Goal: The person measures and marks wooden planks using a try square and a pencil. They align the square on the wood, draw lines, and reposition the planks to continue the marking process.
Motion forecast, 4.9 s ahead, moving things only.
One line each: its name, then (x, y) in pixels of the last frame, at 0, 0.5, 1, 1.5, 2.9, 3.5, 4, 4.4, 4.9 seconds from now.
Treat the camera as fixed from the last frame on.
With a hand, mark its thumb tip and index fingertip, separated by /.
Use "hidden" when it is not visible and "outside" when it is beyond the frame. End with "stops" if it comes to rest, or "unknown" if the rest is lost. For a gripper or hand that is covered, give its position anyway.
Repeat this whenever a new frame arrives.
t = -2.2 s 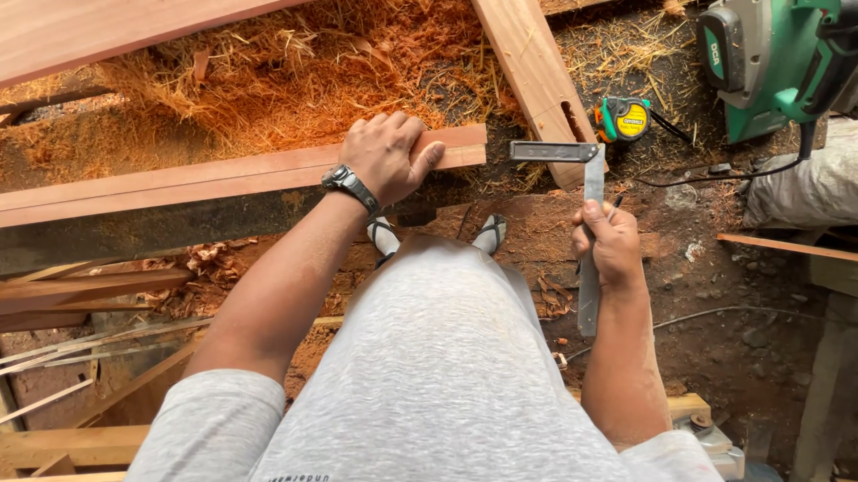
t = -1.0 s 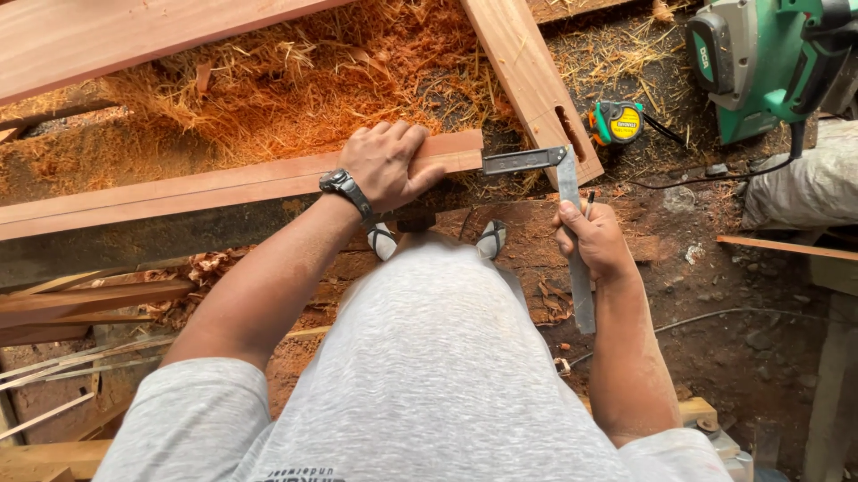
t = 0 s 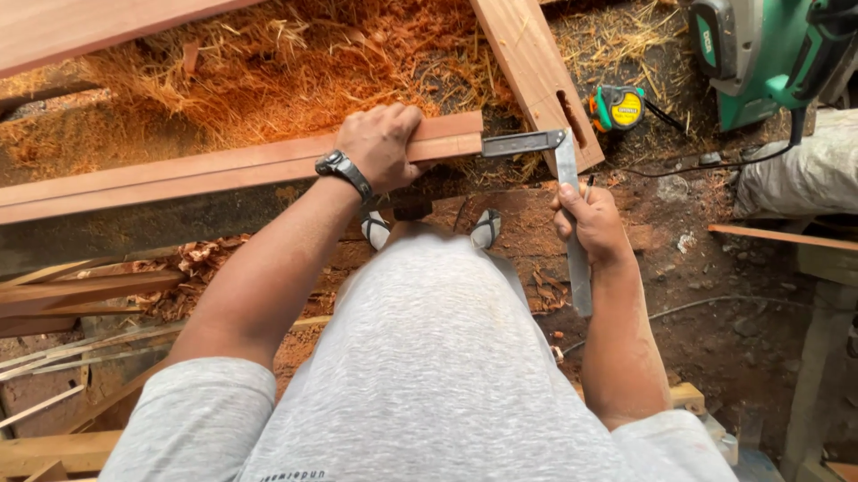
metal try square with black handle: (568, 175) (569, 172) (570, 171) (622, 166) (445, 155) (476, 145) (596, 143) (602, 118) (684, 81)
marking pencil: (589, 185) (590, 182) (593, 181) (635, 205) (477, 187) (507, 182) (617, 183) (628, 161) (712, 110)
long reddish wooden plank: (241, 158) (243, 157) (238, 161) (240, 161) (247, 157) (254, 157) stops
left hand: (419, 170)/(408, 133) (418, 170)/(409, 131) (419, 172)/(411, 134) (434, 169)/(410, 134) (427, 160)/(426, 100) (424, 171)/(414, 81) (425, 171)/(402, 95) (414, 167)/(392, 116) (412, 169)/(386, 126)
right hand: (562, 185)/(553, 205) (562, 182)/(552, 202) (566, 183)/(556, 202) (599, 199)/(590, 177) (443, 186)/(443, 187) (477, 169)/(474, 166) (588, 164)/(586, 165) (600, 143)/(596, 140) (682, 93)/(680, 92)

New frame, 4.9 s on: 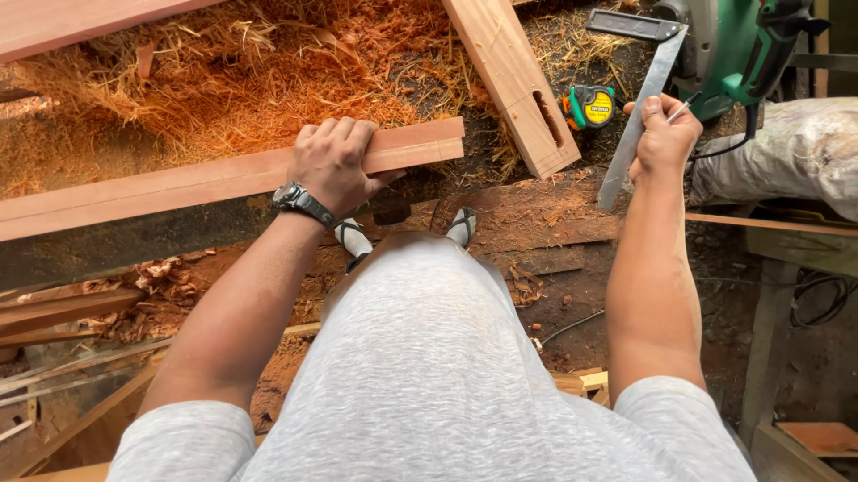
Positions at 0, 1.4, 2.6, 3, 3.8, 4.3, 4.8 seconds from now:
metal try square with black handle: (653, 83) (618, 105) stops
marking pencil: (680, 110) hidden (469, 165) (465, 166) (494, 198) (471, 192) (444, 186)
long reddish wooden plank: (233, 186) (218, 190) (206, 191) stops
long reddish wooden plank: (233, 167) (216, 170) (204, 170) stops
left hand: (398, 176)/(370, 134) (402, 171)/(370, 137) (389, 174)/(364, 136) (387, 178)/(366, 138) (368, 158)/(364, 142) (354, 147)/(352, 135) (356, 156)/(357, 141)
right hand: (652, 94)/(650, 93) (519, 153)/(541, 123) (447, 171)/(443, 174) (443, 166)/(440, 173) (474, 192)/(472, 200) (444, 181)/(437, 170) (425, 184)/(446, 181)

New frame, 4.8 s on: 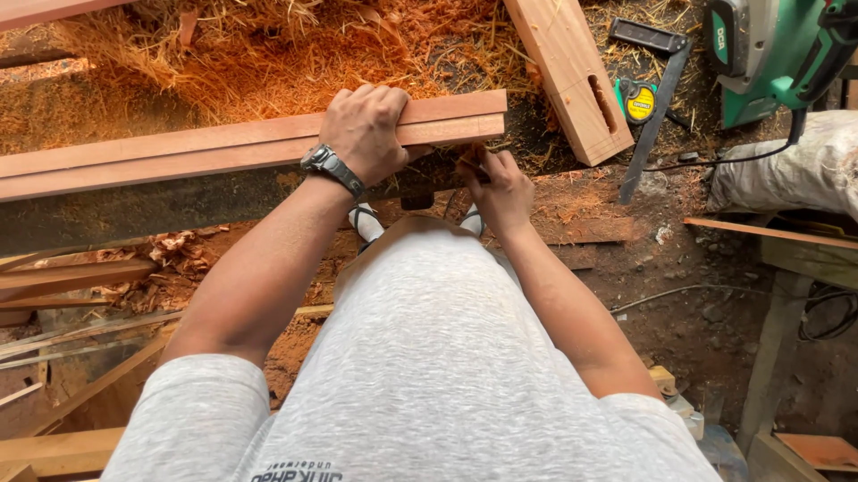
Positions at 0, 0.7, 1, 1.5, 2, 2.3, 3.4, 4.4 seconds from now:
marking pencil: (477, 170) (493, 166) (517, 198) (565, 257) (552, 231) (541, 210) (502, 194) (515, 156)
left hand: (395, 132)/(398, 117) (426, 156)/(404, 117) (429, 158)/(400, 123) (414, 155)/(401, 118) (399, 143)/(402, 125) stops
right hand: (459, 167)/(480, 165) (488, 166)/(488, 159) (500, 196)/(506, 201) (557, 257)/(557, 262) (513, 279)/(528, 277) (526, 208)/(529, 200) (494, 194)/(502, 160) (486, 162)/(506, 140)

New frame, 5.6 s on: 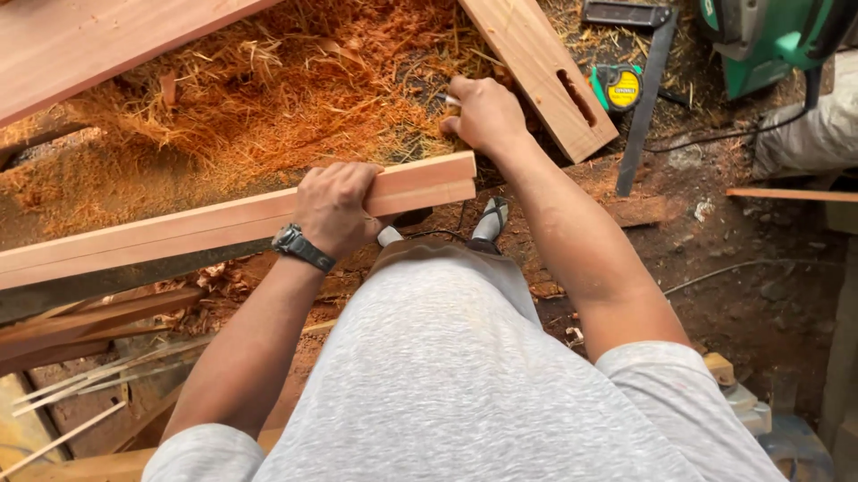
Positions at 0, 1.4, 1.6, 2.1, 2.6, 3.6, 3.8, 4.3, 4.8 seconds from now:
marking pencil: (452, 100) (528, 278) (534, 276) (516, 209) (514, 209) (510, 208) (519, 236) (472, 223) (455, 203)
long reddish wooden plank: (239, 233) (236, 206) (240, 203) (238, 206) (239, 198) (241, 210) (241, 211) (241, 197) (232, 193)
long reddish wooden plank: (239, 212) (234, 188) (238, 180) (237, 186) (236, 175) (238, 192) (238, 192) (237, 169) (226, 161)
left hand: (395, 201)/(376, 180) (392, 176)/(375, 150) (395, 172)/(372, 147) (383, 173)/(375, 153) (396, 163)/(369, 142) (399, 181)/(373, 149) (406, 183)/(376, 147) (399, 161)/(366, 138) (397, 156)/(363, 129)
right hand: (439, 130)/(451, 101) (520, 284)/(525, 293) (521, 287)/(526, 291) (505, 211)/(507, 190) (462, 207)/(458, 160) (496, 216)/(504, 184) (505, 236)/(518, 254) (463, 225)/(457, 183) (454, 213)/(453, 180)

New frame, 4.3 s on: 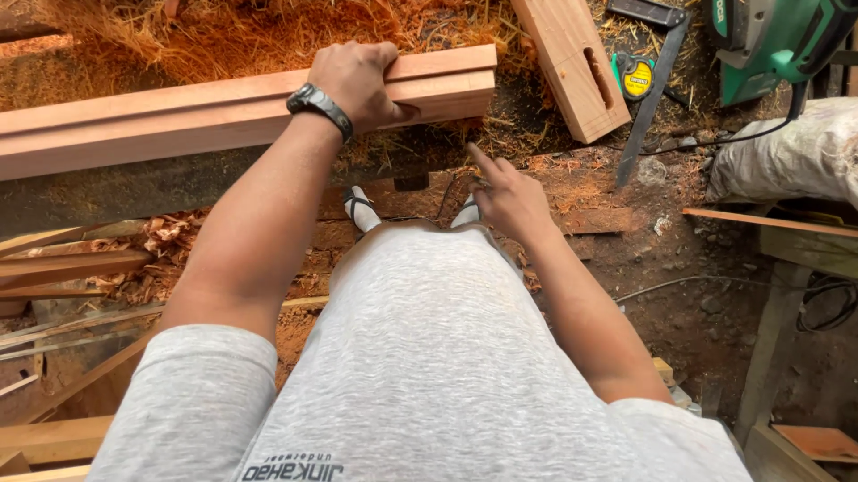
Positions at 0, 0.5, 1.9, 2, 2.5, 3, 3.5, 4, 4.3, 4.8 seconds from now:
metal try square with black handle: (660, 72) (660, 72) (660, 72) (660, 72) (660, 72) (661, 70) (690, 57) (688, 137) (660, 151) (638, 127)
marking pencil: (480, 185) (466, 163) hidden hidden hidden (666, 146) (687, 114) (652, 194) (629, 206) (615, 191)
long reddish wooden plank: (244, 120) (234, 115) (232, 136) (236, 135) (231, 134) stops
long reddish wooden plank: (244, 88) (232, 77) (230, 112) (234, 111) (229, 113) stops
left hand: (417, 109)/(387, 80) (416, 104)/(384, 70) (422, 128)/(392, 90) (422, 129)/(394, 83) (436, 126)/(390, 100) (427, 122)/(390, 97) (431, 121)/(417, 80) (441, 126)/(416, 65) (421, 134)/(393, 78) (412, 134)/(383, 69)
right hand: (471, 186)/(470, 142) (464, 172)/(466, 140) (513, 273)/(533, 278) (518, 272)/(524, 282) (585, 209)/(583, 201) (641, 126)/(658, 138) (666, 102)/(648, 118) (629, 178)/(620, 173) (620, 173)/(599, 181) (598, 158)/(581, 171)

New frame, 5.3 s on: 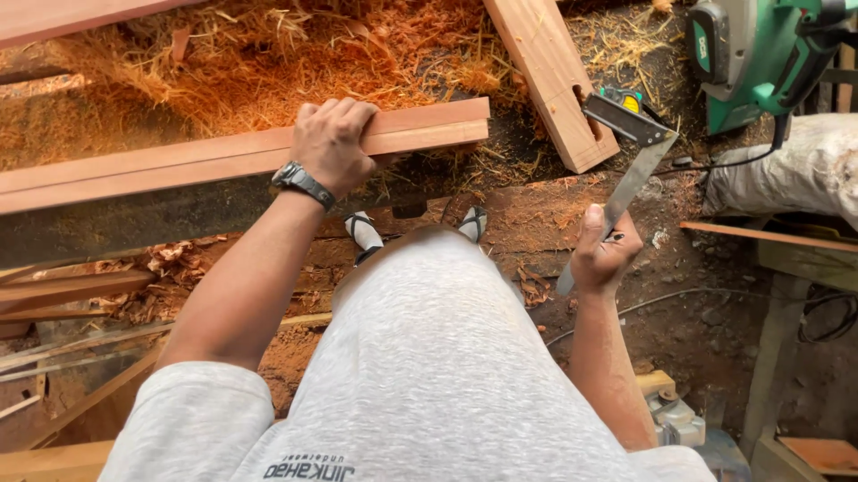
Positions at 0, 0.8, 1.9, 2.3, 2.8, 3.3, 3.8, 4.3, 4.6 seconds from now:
metal try square with black handle: (635, 175) (625, 175) (607, 156) (513, 116) (435, 122) (454, 118) (455, 123) (450, 129) (450, 128)
marking pencil: (614, 237) (609, 241) (622, 225) (578, 198) (483, 169) (481, 171) (489, 171) stops
long reddish wooden plank: (241, 166) (239, 155) (215, 159) (215, 159) (228, 159) (258, 150) (244, 152) (226, 159) (225, 157)
long reddish wooden plank: (241, 145) (239, 136) (212, 139) (212, 139) (226, 139) (259, 132) (245, 131) (225, 138) (224, 137)
left hand: (369, 141)/(371, 118) (360, 126)/(358, 120) (354, 278)/(345, 253) (320, 276)/(328, 261) (429, 153)/(431, 61) (428, 138)/(437, 76) (434, 139)/(436, 80) stops
right hand: (596, 208)/(586, 219) (588, 212)/(579, 224) (595, 202)/(579, 186) (523, 170)/(508, 165) (457, 154)/(445, 174) (456, 157)/(445, 173) (457, 160)/(463, 136) stops

